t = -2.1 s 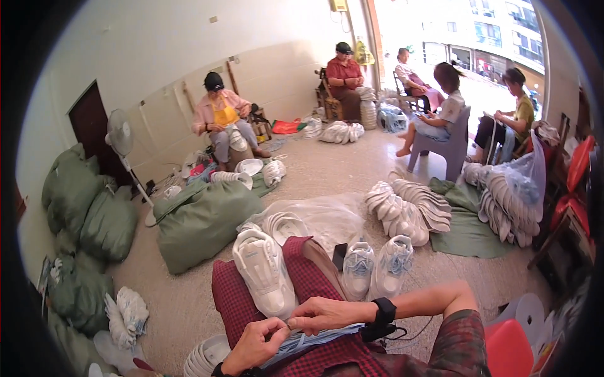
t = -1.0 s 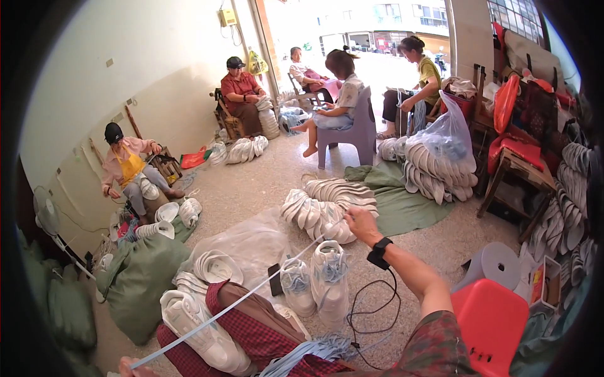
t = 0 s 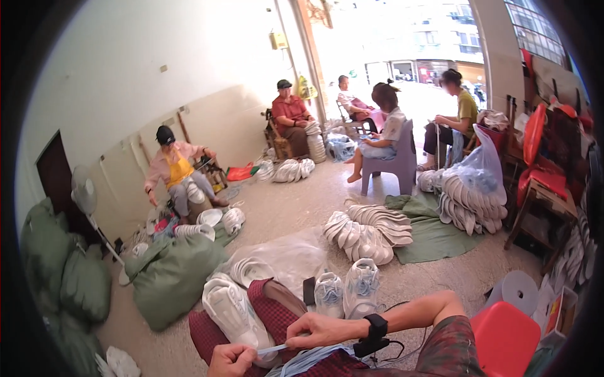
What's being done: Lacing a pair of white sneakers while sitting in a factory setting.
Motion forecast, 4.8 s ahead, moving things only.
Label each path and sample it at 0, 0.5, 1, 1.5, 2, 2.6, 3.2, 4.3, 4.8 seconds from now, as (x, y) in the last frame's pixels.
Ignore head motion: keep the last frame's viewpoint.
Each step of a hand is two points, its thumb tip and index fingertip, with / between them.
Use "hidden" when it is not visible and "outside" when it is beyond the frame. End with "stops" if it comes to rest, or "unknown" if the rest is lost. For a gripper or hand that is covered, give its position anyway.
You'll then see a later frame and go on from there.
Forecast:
light blue shoelace: (271, 350) (268, 334) (301, 339) (263, 341) (258, 313) (260, 313) (247, 322) (191, 356) (228, 337)
left hand: (254, 351)/(251, 365) (215, 337)/(223, 354) (269, 340)/(271, 350) (258, 342)/(259, 346) (237, 331)/(237, 334) (238, 329)/(239, 332) (240, 326)/(240, 331) (151, 364)/(146, 364) (211, 333)/(207, 334)
right hand: (290, 346)/(294, 349) (320, 322)/(323, 323) (288, 309)/(278, 309) (269, 336)/(269, 337) (251, 317)/(256, 314) (253, 318)/(258, 315) (248, 320)/(252, 314) (242, 328)/(246, 326) (242, 330)/(248, 327)

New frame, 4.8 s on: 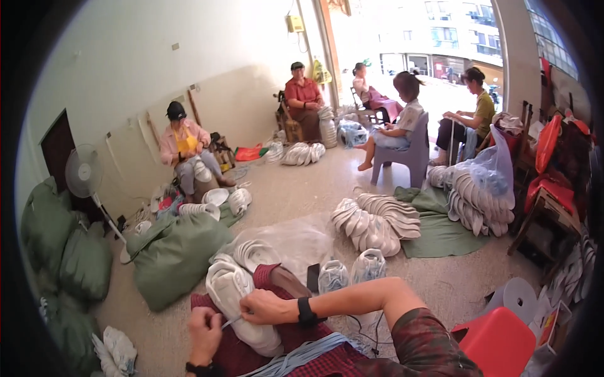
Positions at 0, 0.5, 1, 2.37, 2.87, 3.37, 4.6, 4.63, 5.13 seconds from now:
light blue shoelace: (229, 321) (231, 320) (233, 323) (241, 317) (257, 302) (245, 311) (243, 314) stops
white sneaker: (242, 306) (237, 303) (231, 297) (244, 307) stops
left hand: (212, 317)/(208, 317) (224, 318)/(220, 321) (232, 321)/(226, 324) (65, 328)/(62, 319) unknown
right hand: (245, 315)/(250, 312) (241, 315)/(246, 311) (243, 323)/(243, 319) (456, 188)/(456, 186) (504, 165)/(502, 159) (378, 213)/(373, 205) (262, 307)/(262, 303) stops

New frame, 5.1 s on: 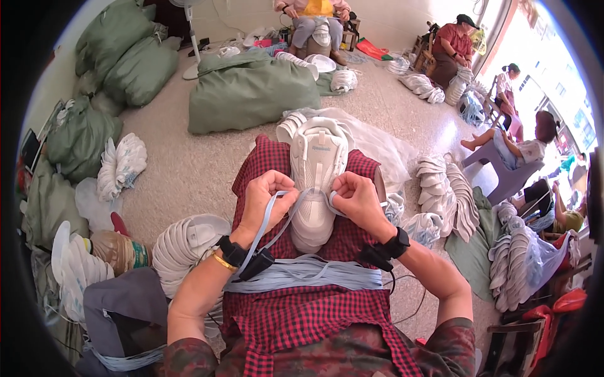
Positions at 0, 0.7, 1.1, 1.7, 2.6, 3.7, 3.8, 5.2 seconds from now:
light blue shoelace: (310, 191) (296, 194) (313, 195) (318, 193) (310, 188) (312, 192) (313, 193) (319, 190)
white sneaker: (315, 185) (312, 183) (313, 178) (316, 181) (310, 174) (304, 176) (306, 178) (310, 181)
left hand: (295, 191)/(291, 186) (290, 190)/(298, 178) (288, 189)/(289, 183) (297, 190)/(311, 177) (285, 187)/(288, 177) (278, 179)/(288, 179) (282, 176)/(285, 176) (302, 136)/(310, 137)
right hand: (334, 197)/(337, 192) (329, 194)/(322, 179) (318, 187)/(318, 181) (329, 190)/(325, 180) (313, 185)/(310, 173) (312, 181)/(309, 171) (311, 182)/(308, 172) (321, 182)/(320, 176)

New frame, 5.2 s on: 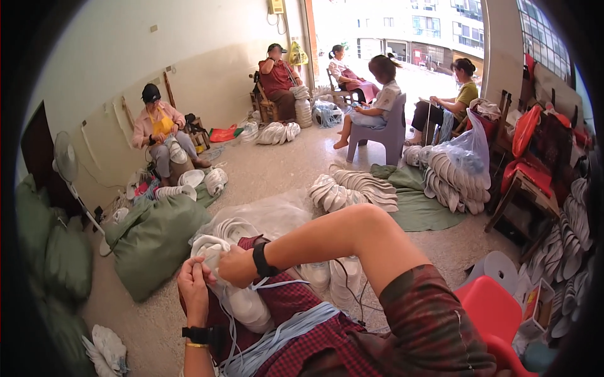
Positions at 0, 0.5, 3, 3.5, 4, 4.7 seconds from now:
light blue shoelace: (241, 287) (242, 287) (227, 291) stops
right hand: (239, 281)/(236, 276) (222, 252)/(225, 249) (249, 281)/(254, 276) (221, 275)/(204, 251) (185, 241)/(190, 247) (195, 239)/(197, 245)

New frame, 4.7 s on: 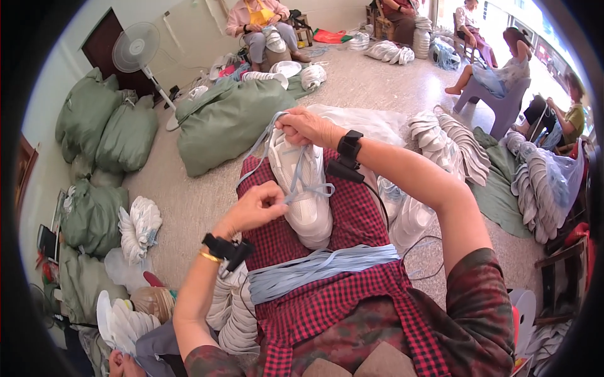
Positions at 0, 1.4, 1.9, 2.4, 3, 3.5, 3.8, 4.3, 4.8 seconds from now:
light blue shoelace: (298, 185) (300, 183) (297, 184) (300, 185) (303, 178) (299, 179) (295, 158) (263, 177) (273, 173)
left hand: (288, 204)/(275, 205) (304, 200)/(302, 196) (282, 189)/(276, 188) (289, 204)/(286, 199) (298, 205)/(301, 199) (295, 198)/(291, 190) (288, 186)/(286, 181) (303, 194)/(309, 188) (252, 173)/(262, 181)
right hand: (280, 123)/(280, 130) (272, 135)/(268, 138) (273, 129)/(275, 139) (276, 126)/(277, 137) (254, 69)/(264, 71) (260, 58)/(269, 72) (226, 50)/(240, 78) (154, 120)/(187, 156) (196, 85)/(203, 122)

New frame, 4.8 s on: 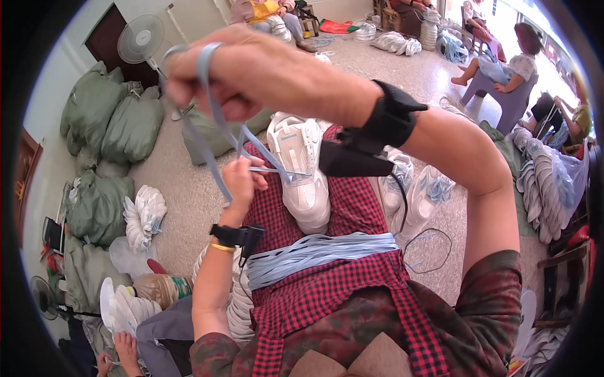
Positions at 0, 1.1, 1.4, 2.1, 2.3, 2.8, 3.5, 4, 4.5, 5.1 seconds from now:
light blue shoelace: (269, 158) (295, 172) (300, 173) (301, 169) (301, 170) (306, 169) (304, 171) (302, 171) (298, 172) (292, 172)
left hand: (252, 160)/(262, 168) (165, 155)/(170, 156) (181, 180)/(183, 181) (291, 179)/(283, 168) (294, 180)/(285, 168) (296, 178)/(287, 166) (295, 180)/(285, 168) (290, 168)/(278, 173) (290, 172)/(277, 177) (269, 170)/(263, 172)
right hand: (184, 74)/(193, 109) (355, 21)/(347, 22) (374, 102)/(359, 91) (318, 178)/(317, 174) (319, 176)/(319, 172) (326, 174)/(326, 171) (329, 178)/(323, 171) (320, 180)/(317, 174) (318, 179)/(317, 173) (319, 171)/(308, 156)

